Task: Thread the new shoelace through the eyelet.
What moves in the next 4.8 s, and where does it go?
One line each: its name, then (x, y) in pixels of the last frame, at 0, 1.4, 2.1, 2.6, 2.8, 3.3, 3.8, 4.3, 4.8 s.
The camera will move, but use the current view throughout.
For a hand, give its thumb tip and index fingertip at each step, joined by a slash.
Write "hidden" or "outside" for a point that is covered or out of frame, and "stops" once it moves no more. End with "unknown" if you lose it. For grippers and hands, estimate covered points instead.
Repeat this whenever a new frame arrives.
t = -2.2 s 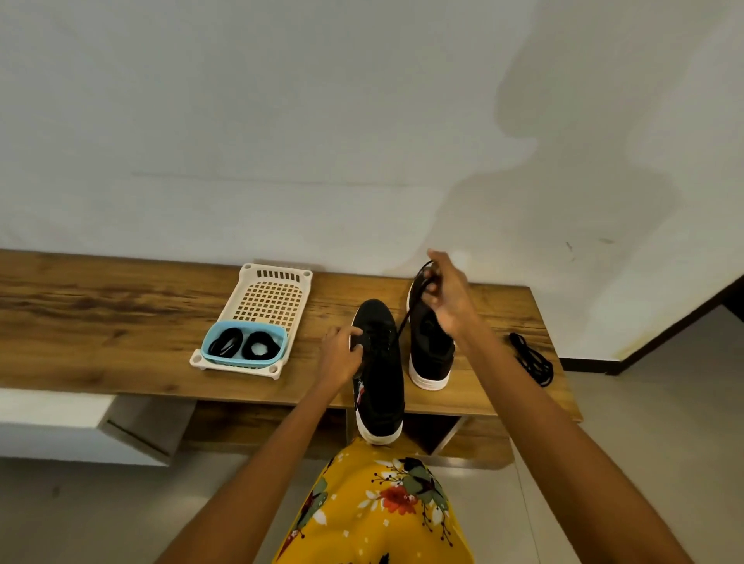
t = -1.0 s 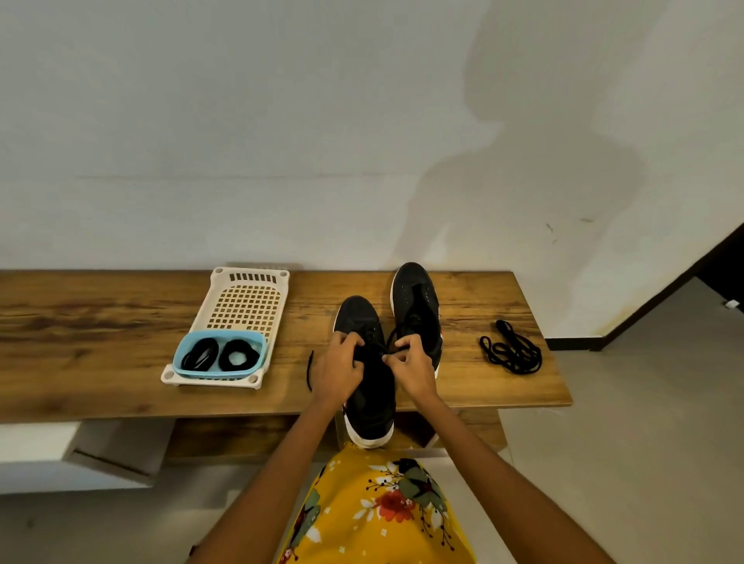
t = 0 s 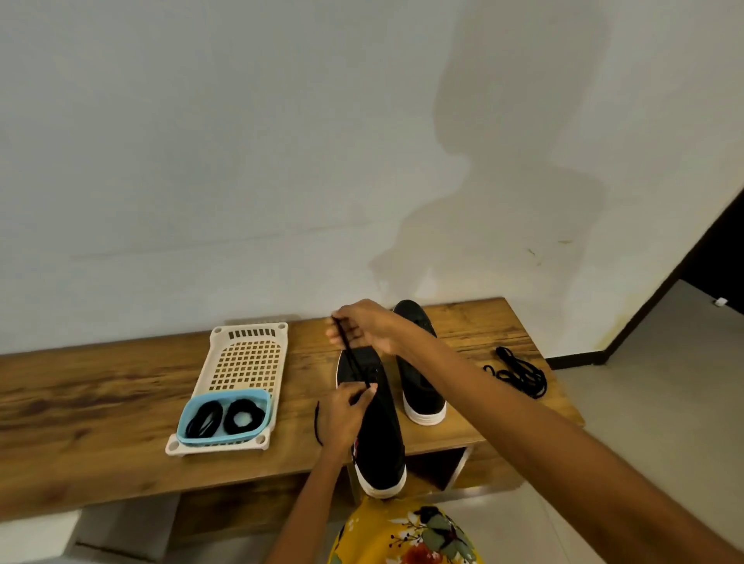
thin black shoelace: (352, 355) (394, 325) (359, 383) (360, 389) (358, 386) (366, 381) (356, 351) (359, 317) (365, 383)
left hand: (376, 387)/(376, 395) (354, 395)/(359, 374) (349, 377)/(348, 385) (359, 390)/(362, 384) (352, 379)/(357, 384) (334, 373)/(359, 387) (351, 382)/(348, 383) (352, 359)/(364, 369) (358, 391)/(336, 378)
right hand: (334, 313)/(327, 324) (401, 288)/(399, 302) (364, 411)/(366, 378) (361, 393)/(364, 383) (361, 399)/(356, 379) (348, 363)/(355, 372) (343, 321)/(338, 336) (357, 285)/(339, 291) (368, 392)/(375, 395)

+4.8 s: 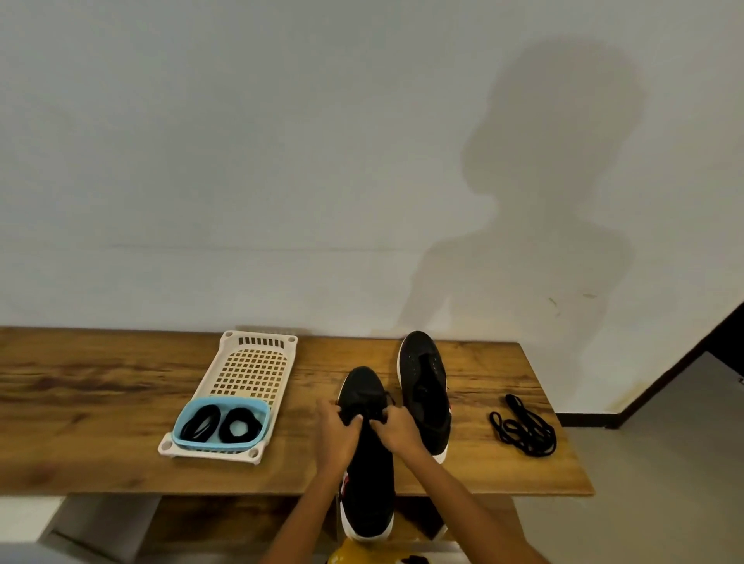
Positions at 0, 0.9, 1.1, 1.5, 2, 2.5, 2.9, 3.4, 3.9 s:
thin black shoelace: (367, 412) (392, 361) (394, 345) (403, 367) (361, 407) (381, 406) (384, 405) (349, 367) (364, 341)
left hand: (360, 419)/(339, 401) (357, 427)/(349, 408) (355, 424)/(356, 409) (361, 413)/(358, 415) (335, 410)/(340, 411) (371, 410)/(375, 393) (366, 394)/(365, 405) (337, 344)/(334, 359) (363, 422)/(366, 403)
right hand: (370, 421)/(376, 426) (393, 331)/(383, 351) (405, 299)/(409, 324) (411, 334)/(400, 350) (372, 415)/(376, 396) (382, 432)/(382, 406) (398, 429)/(391, 409) (359, 388)/(366, 403) (358, 278)/(343, 276)

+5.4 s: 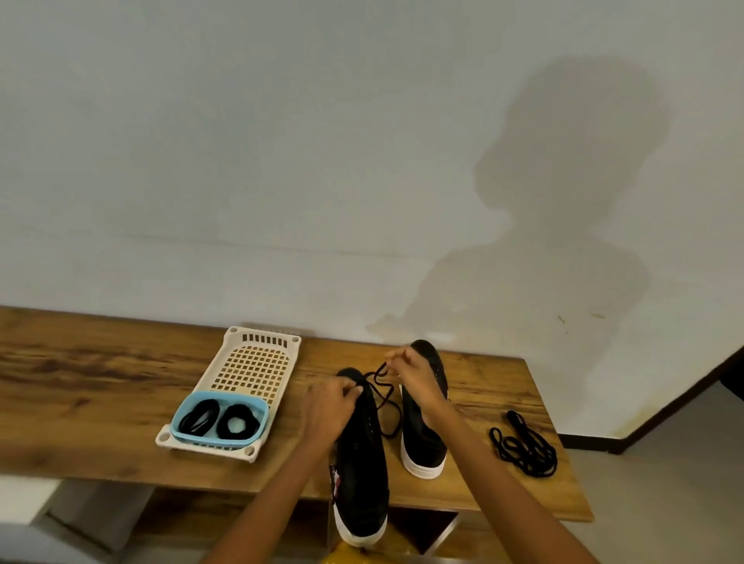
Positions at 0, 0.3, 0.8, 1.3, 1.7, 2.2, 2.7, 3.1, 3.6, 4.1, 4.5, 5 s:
thin black shoelace: (381, 393) (382, 375) (379, 397) (374, 400) (369, 383) (377, 366) (395, 381) (387, 412) (345, 372) (354, 331) (380, 283) (366, 308)
left hand: (360, 383)/(360, 387) (399, 342)/(401, 354) (354, 413)/(358, 396) (352, 406)/(354, 403) (371, 352)/(371, 369) (375, 336)/(382, 338) (356, 425)/(362, 399) (348, 390)/(345, 394) (346, 391)/(348, 394) (369, 407)/(374, 410) (331, 365)/(345, 371) (348, 249)/(365, 245)
right hand: (388, 359)/(383, 359) (368, 370)/(358, 369) (360, 446)/(365, 411) (394, 430)/(387, 407) (386, 430)/(382, 405) (345, 406)/(340, 419) (437, 307)/(426, 303) (387, 405)/(394, 402) (357, 367)/(356, 384) (345, 246)/(329, 241) (399, 197)/(383, 173) (352, 352)/(353, 340)

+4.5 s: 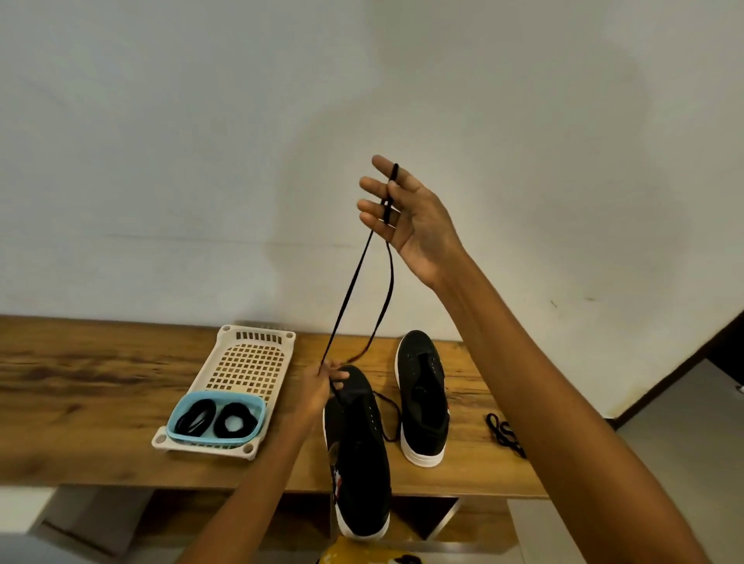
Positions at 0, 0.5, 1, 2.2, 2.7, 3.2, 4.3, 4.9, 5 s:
black sneaker with white sole: (358, 454) (358, 454) (358, 454) (358, 454) (358, 454) (358, 454) (358, 454) (353, 418) (348, 399)
thin black shoelace: (372, 273) (360, 298) (377, 281) (649, 454) (529, 515) (540, 370) (475, 370) stops
left hand: (326, 358)/(341, 364) (339, 240)/(356, 236) (334, 322)/(324, 285) (581, 323)/(649, 419) (547, 440)/(542, 459) (502, 395)/(533, 414) (402, 413)/(408, 405) (326, 420)/(326, 414) (320, 404)/(319, 398)
right hand: (388, 185)/(371, 161) (347, 345)/(347, 333) (383, 232)/(385, 257) (608, 501)/(544, 472) unknown

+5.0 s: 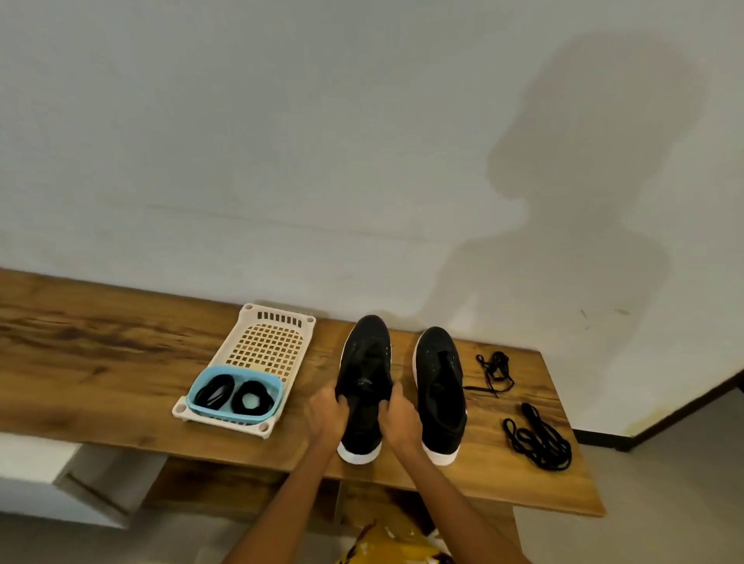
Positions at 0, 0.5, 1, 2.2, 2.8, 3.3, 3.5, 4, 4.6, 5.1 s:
thick black shoelace: (252, 398) (252, 398) (262, 392) outside (596, 463) (566, 385) (581, 362) (629, 244) (558, 341) (494, 422)
left hand: (338, 391)/(336, 384) (303, 378)/(300, 368) (265, 374)/(263, 371) (548, 425)/(556, 429) (565, 386)/(570, 383) (550, 363)/(540, 366) (474, 374)/(478, 376) (477, 354)/(479, 358) (463, 366)/(478, 344) (494, 399)/(487, 401)
right hand: (387, 397)/(389, 388) (355, 379)/(358, 361) (311, 401)/(299, 387) outside (573, 437)/(593, 444) (563, 374)/(545, 369) (599, 360)/(602, 354) (674, 222)/(690, 211) (572, 322)/(577, 317) (504, 425)/(502, 419)

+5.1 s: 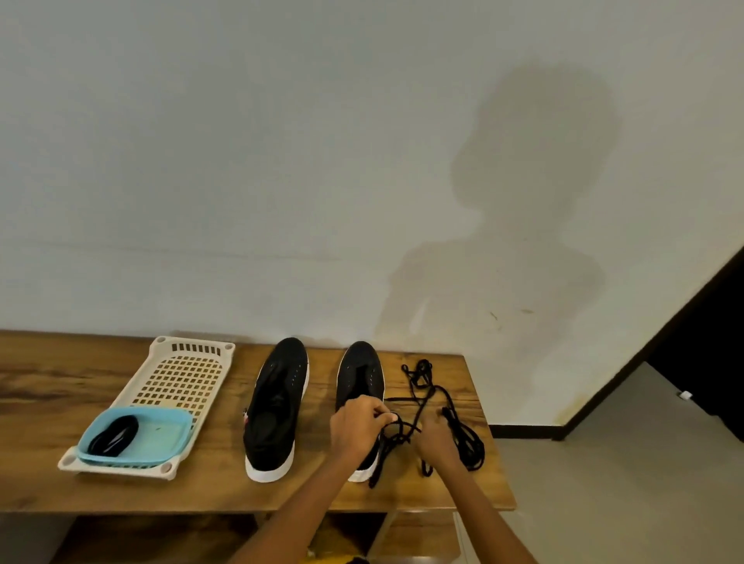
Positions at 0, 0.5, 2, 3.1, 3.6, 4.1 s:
black sneaker with white sole: (359, 401) (357, 404) (327, 478) (338, 478) stops
thick black shoelace: (401, 433) (398, 435) (401, 429) (378, 429) (384, 430) (376, 426)
left hand: (396, 409)/(392, 413) (390, 415)/(372, 384) (342, 434)/(353, 423) (348, 416)/(353, 412) (341, 417)/(343, 417) (323, 415)/(327, 409)
right hand: (414, 434)/(415, 427) (402, 414)/(394, 419) (362, 432)/(358, 436) (332, 361)/(333, 366) (357, 342)/(357, 349) (355, 386)/(355, 394)

